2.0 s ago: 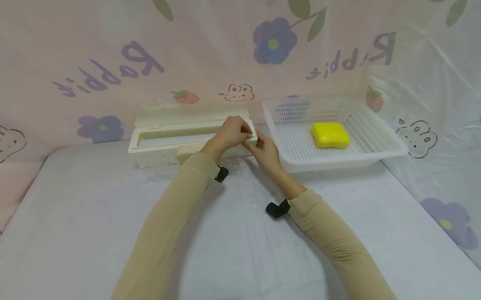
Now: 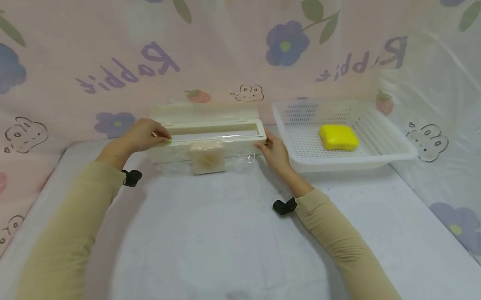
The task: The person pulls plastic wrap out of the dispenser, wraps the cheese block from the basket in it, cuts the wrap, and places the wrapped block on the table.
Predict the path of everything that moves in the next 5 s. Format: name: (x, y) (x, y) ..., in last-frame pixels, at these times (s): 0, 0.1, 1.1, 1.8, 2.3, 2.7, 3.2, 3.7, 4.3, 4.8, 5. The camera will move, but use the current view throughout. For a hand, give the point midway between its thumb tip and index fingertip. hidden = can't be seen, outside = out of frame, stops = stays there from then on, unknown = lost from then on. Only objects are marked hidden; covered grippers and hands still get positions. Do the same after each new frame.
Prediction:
white speckled cheese block in plastic wrap: (207, 157) (207, 157) (207, 157) (207, 157) (207, 157) (207, 157) (203, 158) (204, 161) (205, 171) (210, 187) (210, 195)
green cutter slider: (169, 140) (163, 140) (156, 142) (149, 142) stops
left hand: (169, 141) (164, 141) (155, 142) (148, 142) (162, 147) (184, 169) (193, 171) (192, 170) (197, 173) (200, 178) (201, 185)
right hand: (261, 135) (261, 135) (261, 135) (262, 137) (257, 131) (225, 138) (207, 145) (208, 153) (222, 159) (230, 175) (232, 185)

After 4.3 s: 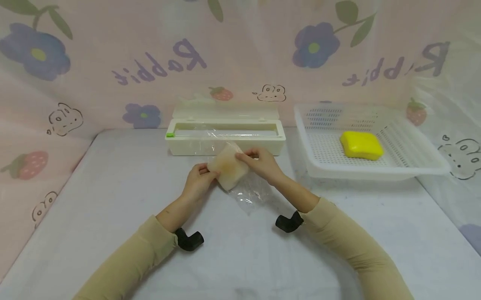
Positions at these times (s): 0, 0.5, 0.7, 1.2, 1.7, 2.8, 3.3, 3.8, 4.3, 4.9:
white speckled cheese block in plastic wrap: (228, 167) (232, 183) (232, 191) (231, 194) stops
left hand: (215, 169) (218, 174) (218, 181) (216, 176) (225, 176) (228, 170) (226, 180) (223, 197) (223, 199) (228, 199)
right hand: (241, 157) (248, 174) (248, 184) (249, 178) (240, 171) (239, 168) (243, 177) (244, 194) (244, 197) (239, 203)

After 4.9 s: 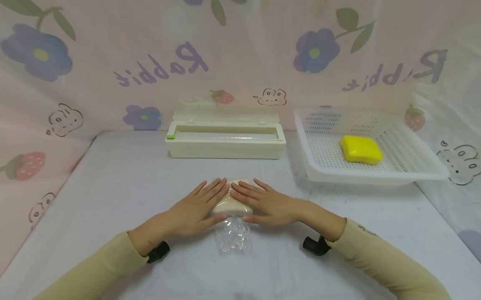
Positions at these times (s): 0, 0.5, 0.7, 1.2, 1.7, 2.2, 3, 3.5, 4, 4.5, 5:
left hand: (228, 201) (217, 212) (223, 214) (221, 209) (220, 196) (219, 196) (214, 191) (227, 205) (229, 206) stops
right hand: (239, 205) (244, 210) (239, 214) (242, 207) (243, 201) (245, 197) (253, 189) (241, 205) (238, 207) (245, 192) (245, 188)

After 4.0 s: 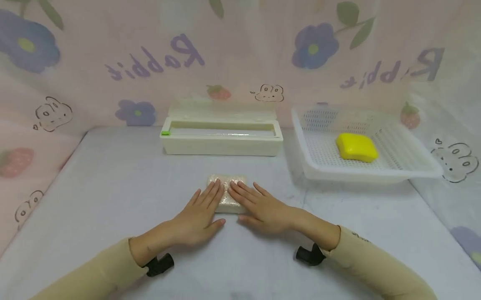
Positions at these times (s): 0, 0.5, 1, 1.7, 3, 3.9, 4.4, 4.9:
white speckled cheese block in plastic wrap: (227, 194) (228, 196) (229, 195) (228, 183) (223, 180) (182, 184) (144, 183) (106, 181)
left hand: (226, 204) (227, 201) (228, 202) (221, 186) (206, 174) (173, 187) (134, 188) (95, 186)
right hand: (235, 205) (242, 190) (242, 185) (241, 176) (240, 180) (200, 185) (164, 183) (128, 180)

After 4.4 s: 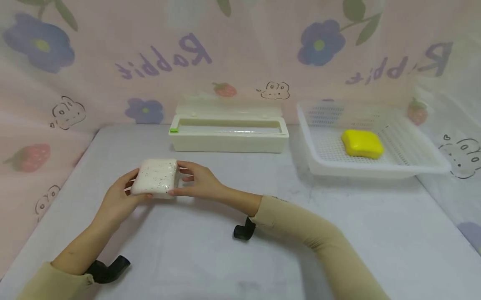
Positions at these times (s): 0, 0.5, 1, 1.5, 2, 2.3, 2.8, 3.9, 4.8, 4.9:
white speckled cheese block in plastic wrap: (156, 178) (119, 175) (99, 172) (98, 174) stops
left hand: (145, 183) (107, 182) (86, 178) (83, 181) (86, 169) (115, 161) (149, 150) (190, 132) (196, 132) (196, 132)
right hand: (173, 178) (138, 176) (118, 174) (117, 175) (130, 175) (155, 176) (197, 167) (271, 136) stops

